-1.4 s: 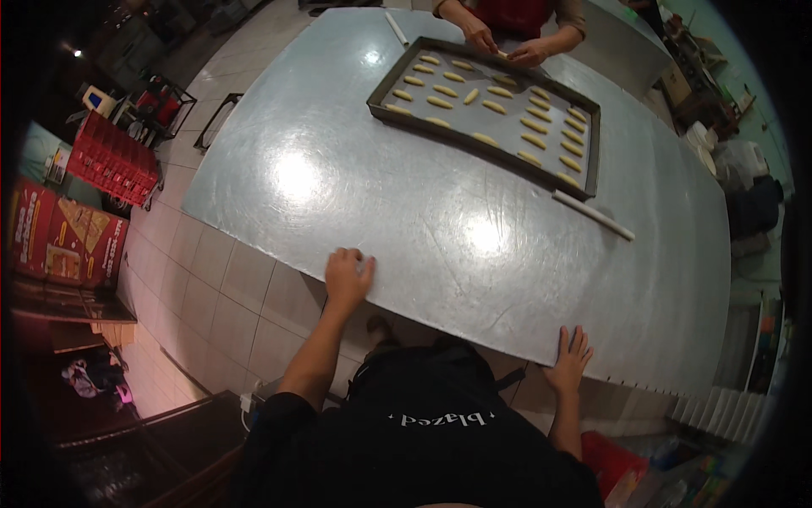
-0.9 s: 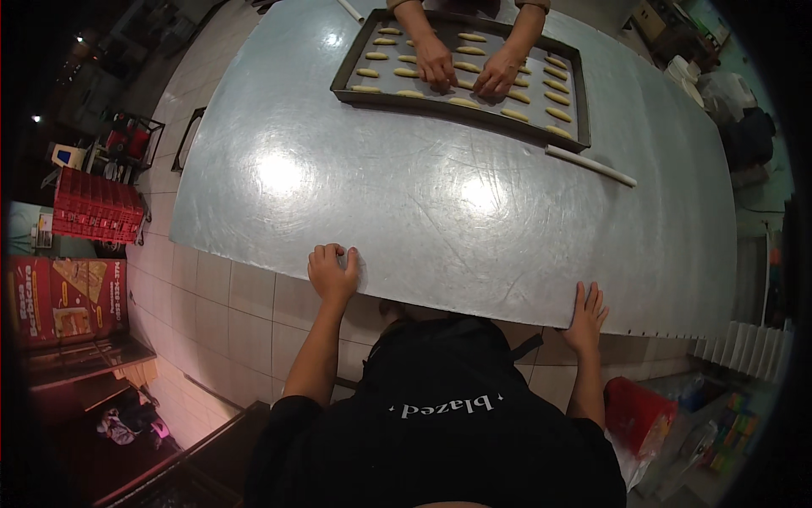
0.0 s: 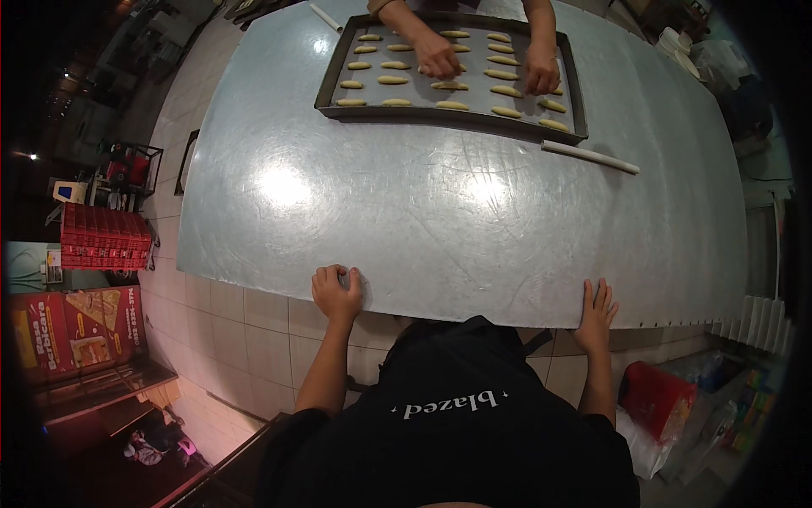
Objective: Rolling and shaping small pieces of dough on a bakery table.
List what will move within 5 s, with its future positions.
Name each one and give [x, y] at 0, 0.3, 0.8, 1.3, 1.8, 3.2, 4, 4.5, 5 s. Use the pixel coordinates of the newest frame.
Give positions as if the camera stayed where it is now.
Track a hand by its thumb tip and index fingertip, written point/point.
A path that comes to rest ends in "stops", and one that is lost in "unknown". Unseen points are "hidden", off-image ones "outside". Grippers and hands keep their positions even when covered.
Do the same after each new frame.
left hand: [352, 270]/[343, 273] [352, 270]/[343, 274] [352, 269]/[343, 272] [342, 261]/[335, 268] [342, 260]/[336, 268] [352, 260]/[346, 265] [340, 262]/[334, 268] [335, 261]/[329, 268] [330, 262]/[326, 268]

